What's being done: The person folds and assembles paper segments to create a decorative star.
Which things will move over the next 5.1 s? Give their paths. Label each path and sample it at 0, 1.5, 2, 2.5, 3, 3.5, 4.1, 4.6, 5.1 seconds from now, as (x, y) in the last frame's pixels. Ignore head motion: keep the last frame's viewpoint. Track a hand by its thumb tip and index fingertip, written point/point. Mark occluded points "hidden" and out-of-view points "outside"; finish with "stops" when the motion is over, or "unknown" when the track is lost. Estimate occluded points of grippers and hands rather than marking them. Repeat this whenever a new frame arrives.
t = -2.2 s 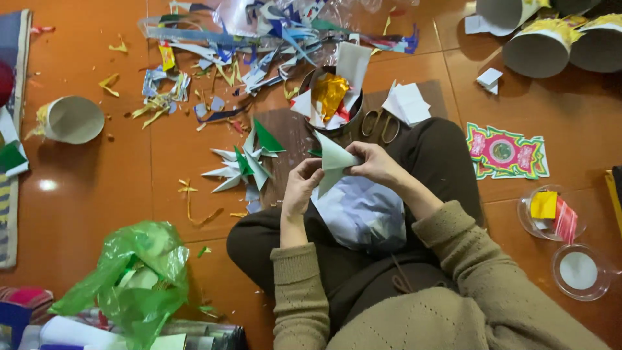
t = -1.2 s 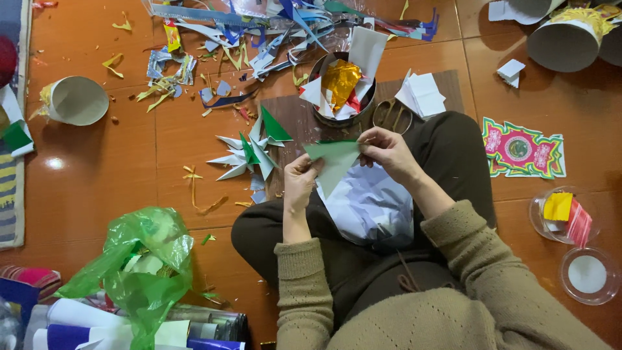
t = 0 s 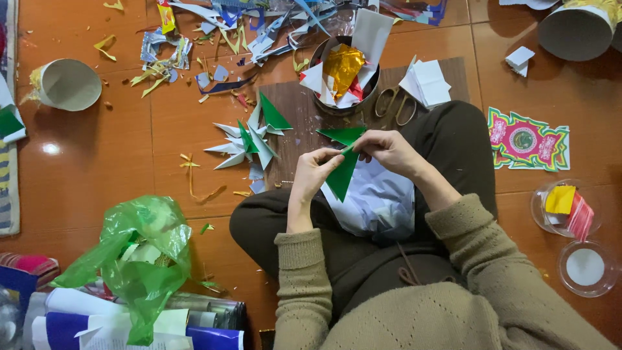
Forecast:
green and white folded paper segment: (342, 174) (346, 162) (345, 170) (331, 151) (331, 156) (329, 155) (342, 179) stops
left hand: (345, 158)/(344, 152) (326, 146)/(333, 140) (346, 154)/(346, 150) (326, 140)/(325, 136) (329, 142)/(327, 141) (324, 139)/(323, 138) (349, 152)/(350, 152) stops
right hand: (363, 145)/(353, 150) (373, 137)/(365, 138) (363, 141)/(350, 133) (338, 167)/(341, 170) (337, 172)/(344, 174) (336, 172)/(342, 174) (343, 152)/(344, 146) (345, 148)/(345, 143) (354, 150)/(346, 142)

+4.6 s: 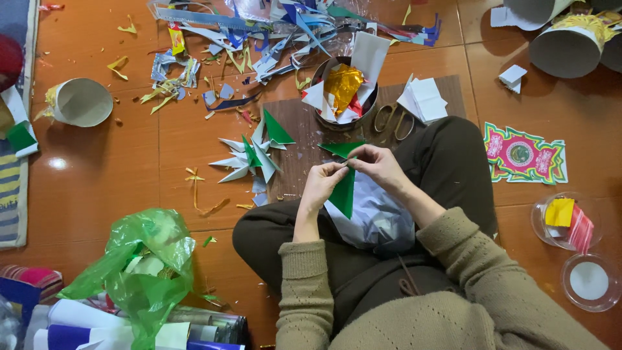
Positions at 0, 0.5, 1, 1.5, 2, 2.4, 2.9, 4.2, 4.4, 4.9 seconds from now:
green and white folded paper segment: (343, 193) (344, 194) (343, 191) (346, 191) (344, 194) (357, 175) (347, 166) (347, 195) (349, 195) (349, 182)
left hand: (350, 168)/(352, 168) (352, 168)/(352, 170) (347, 167)/(349, 168) (349, 169)/(351, 169) (347, 173)/(348, 170) (347, 171)/(349, 170) (334, 157)/(335, 156) (360, 171)/(365, 171) (362, 179)/(367, 179) (357, 167)/(366, 172)
right hand: (346, 161)/(347, 157) (355, 164)/(348, 156) (352, 162)/(349, 156) (350, 158)/(353, 160) (346, 166)/(347, 164) (359, 149)/(362, 150) (363, 146)/(364, 145) (367, 170)/(358, 175) (366, 165)/(356, 169) (354, 158)/(349, 152)

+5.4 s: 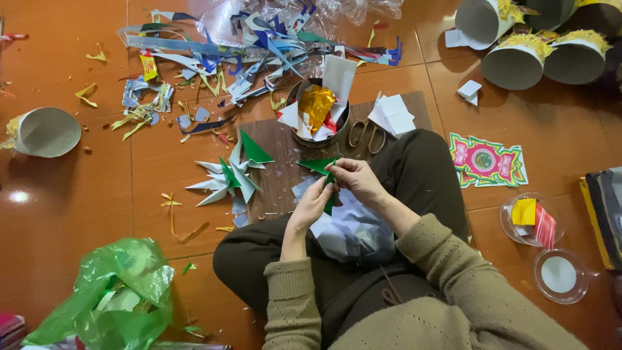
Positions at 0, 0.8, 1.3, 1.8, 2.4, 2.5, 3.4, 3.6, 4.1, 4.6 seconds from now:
green and white folded paper segment: (329, 198) (332, 194) (334, 188) (333, 194) (333, 197) (331, 196) (331, 189) (332, 189) (309, 169) (305, 173)
left hand: (335, 185)/(342, 190) (336, 181)/(345, 186) (337, 177)/(344, 189) (332, 178)/(342, 192) (328, 179)/(338, 190) (331, 180)/(336, 178) (330, 187)/(331, 188) (330, 188)/(331, 189) (307, 173)/(310, 172) (303, 179)/(299, 171)
right hand: (328, 170)/(325, 169) (333, 165)/(330, 164) (333, 163)/(331, 163) (332, 161)/(330, 163) (324, 176)/(328, 178) (326, 175)/(331, 178) (333, 162)/(339, 169) (344, 152)/(346, 156) (324, 188)/(321, 181) (324, 188)/(318, 180)

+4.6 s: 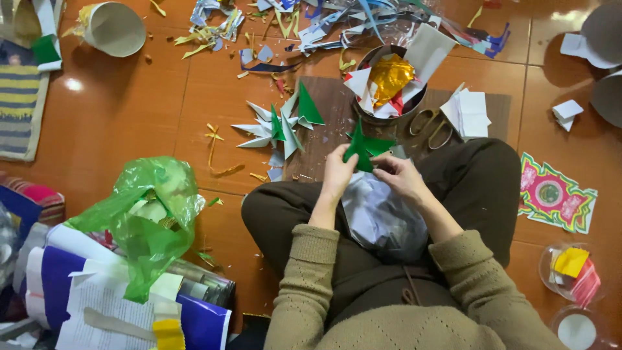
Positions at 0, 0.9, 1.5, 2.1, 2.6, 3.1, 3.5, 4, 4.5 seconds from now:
green and white folded paper segment: (359, 148) (301, 126) stops
green and white folded paper segment: (381, 146) (381, 146) (381, 146) (384, 155) (395, 164) (392, 157) (386, 161) (390, 161) (439, 147)
green paper triangle: hidden hidden hidden hidden hidden hidden (366, 167) (369, 171) (346, 152)
left hand: (356, 154)/(355, 144) (338, 141)/(335, 139) (354, 140)/(365, 137) (368, 159)/(359, 149) (377, 158)/(376, 146) (377, 171)/(376, 150) (362, 163)/(363, 156) (370, 167)/(369, 159) (337, 152)/(335, 147)
right hand: (375, 170)/(371, 159) (375, 171)/(371, 153) (359, 220)/(346, 205) outside (389, 179)/(389, 188) (390, 159)/(391, 163) (383, 163)/(384, 171) (380, 171)/(384, 173) (428, 147)/(430, 152)

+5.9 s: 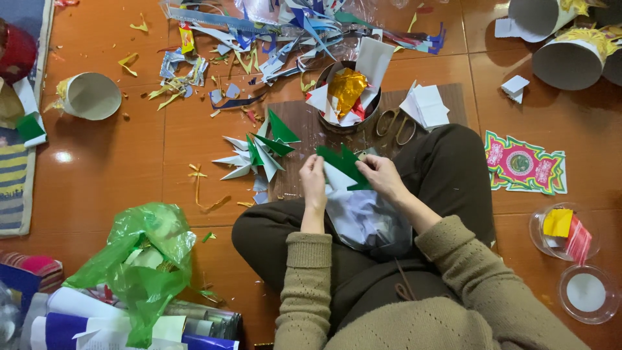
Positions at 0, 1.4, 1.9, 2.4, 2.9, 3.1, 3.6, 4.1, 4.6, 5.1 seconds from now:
green and white folded paper segment: (353, 167) (362, 174) (348, 167) (354, 179) (352, 198) (355, 181) (356, 185) (355, 187) (358, 177) (354, 170)
white and green paper triangle: (337, 177) (328, 156) stops
green paper triangle: (329, 157) hidden hidden (325, 175) stops
left hand: (321, 158)/(325, 156) (352, 171)/(353, 168) (346, 169)/(346, 166) (353, 199)/(362, 181) (366, 192)/(370, 191) (363, 177)/(369, 182) (364, 176)/(371, 178) (361, 173)/(369, 163) (366, 170)/(372, 184) (357, 173)/(361, 170)
right hand: (356, 164)/(358, 170) (365, 152)/(368, 153) (367, 156)/(367, 153) (376, 167)/(369, 166) (371, 178)/(363, 185) (367, 166)/(359, 147) (359, 156)/(357, 159) (359, 155)/(357, 157) (360, 155)/(362, 157) (349, 169)/(356, 173)

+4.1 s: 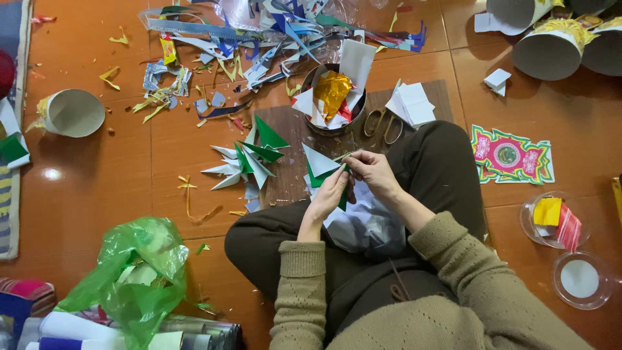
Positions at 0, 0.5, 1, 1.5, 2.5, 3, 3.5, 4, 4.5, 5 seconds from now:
green and white folded paper segment: (343, 190) (345, 180) (342, 172) (358, 171) (285, 161) (287, 160) (290, 159) stops
white and green paper triangle: (318, 160) (318, 160) (318, 160) (318, 160) (318, 160) (304, 162) (305, 160) (314, 152) (324, 158) (317, 169)
left hand: (348, 175)/(355, 165) (353, 172)/(359, 186) (344, 176)/(348, 172) (346, 181)/(344, 179) (284, 169)/(285, 170) (285, 169)/(287, 171) (290, 168)/(291, 169) (293, 170)/(279, 166) (324, 164)/(321, 163) (317, 170)/(312, 164)
right hand: (345, 158)/(343, 160) (346, 158)/(348, 160) (337, 172)/(343, 175) (365, 146)/(369, 149) (315, 171)/(311, 147) (297, 166)/(310, 150) (302, 168)/(311, 153) (309, 150)/(316, 146) (328, 159)/(331, 146) (342, 164)/(339, 158)

